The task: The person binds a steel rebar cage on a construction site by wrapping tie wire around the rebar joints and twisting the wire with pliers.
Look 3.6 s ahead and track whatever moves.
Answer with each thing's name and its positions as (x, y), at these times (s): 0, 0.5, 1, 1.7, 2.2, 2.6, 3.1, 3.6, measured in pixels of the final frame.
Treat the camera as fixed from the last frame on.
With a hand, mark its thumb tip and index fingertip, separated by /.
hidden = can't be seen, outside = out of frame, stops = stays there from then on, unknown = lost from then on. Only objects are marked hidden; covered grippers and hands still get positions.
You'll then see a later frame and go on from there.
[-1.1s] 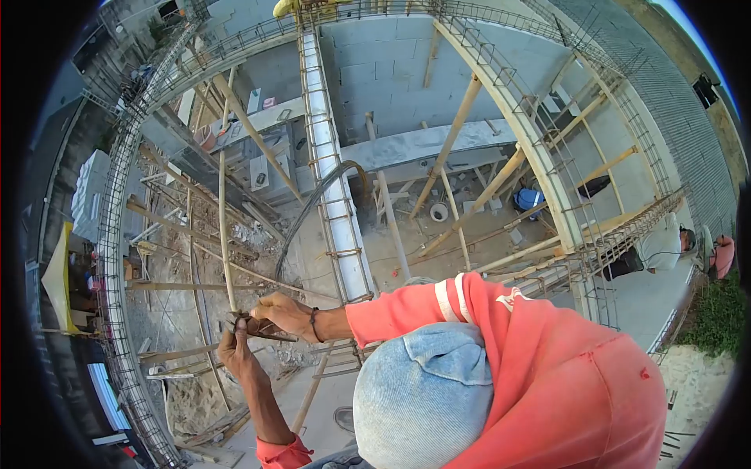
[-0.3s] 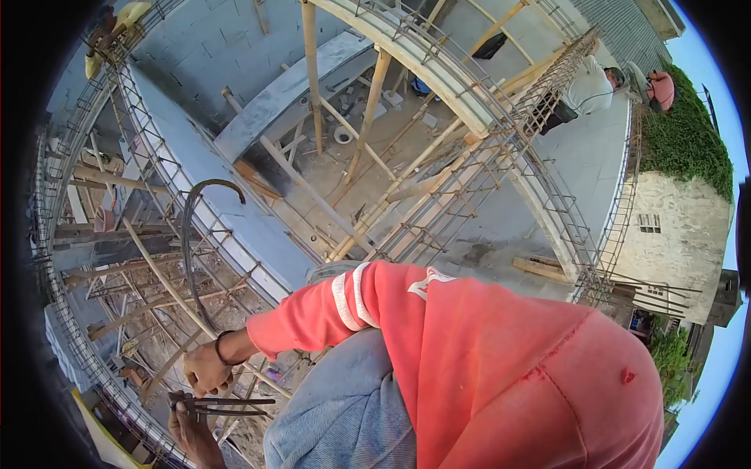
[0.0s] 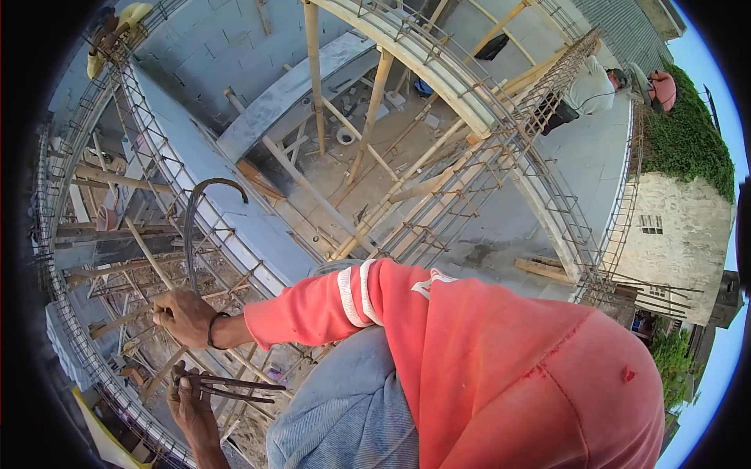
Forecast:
dark metal pliers: (218, 386) (206, 353) (457, 176) (474, 190) (471, 186) (479, 173) (490, 138) (526, 35)
curved bundle of tie wire: (190, 218) (190, 218) (190, 218) (190, 218) (190, 218) (192, 209) (204, 200) (206, 195)
left hand: (181, 381)/(182, 366) (157, 355)/(162, 338) (224, 272)/(197, 271) (232, 246)/(193, 258) (153, 270)/(140, 249) (183, 208)/(159, 198) (206, 222)/(184, 194) (206, 219)/(186, 193)
right hand: (162, 328)/(171, 331) (202, 378)/(200, 344) (428, 162)/(438, 150) (458, 183)/(472, 170) (459, 184)/(467, 169) (470, 174)/(475, 155) (481, 129)/(494, 108) (519, 43)/(526, 20)

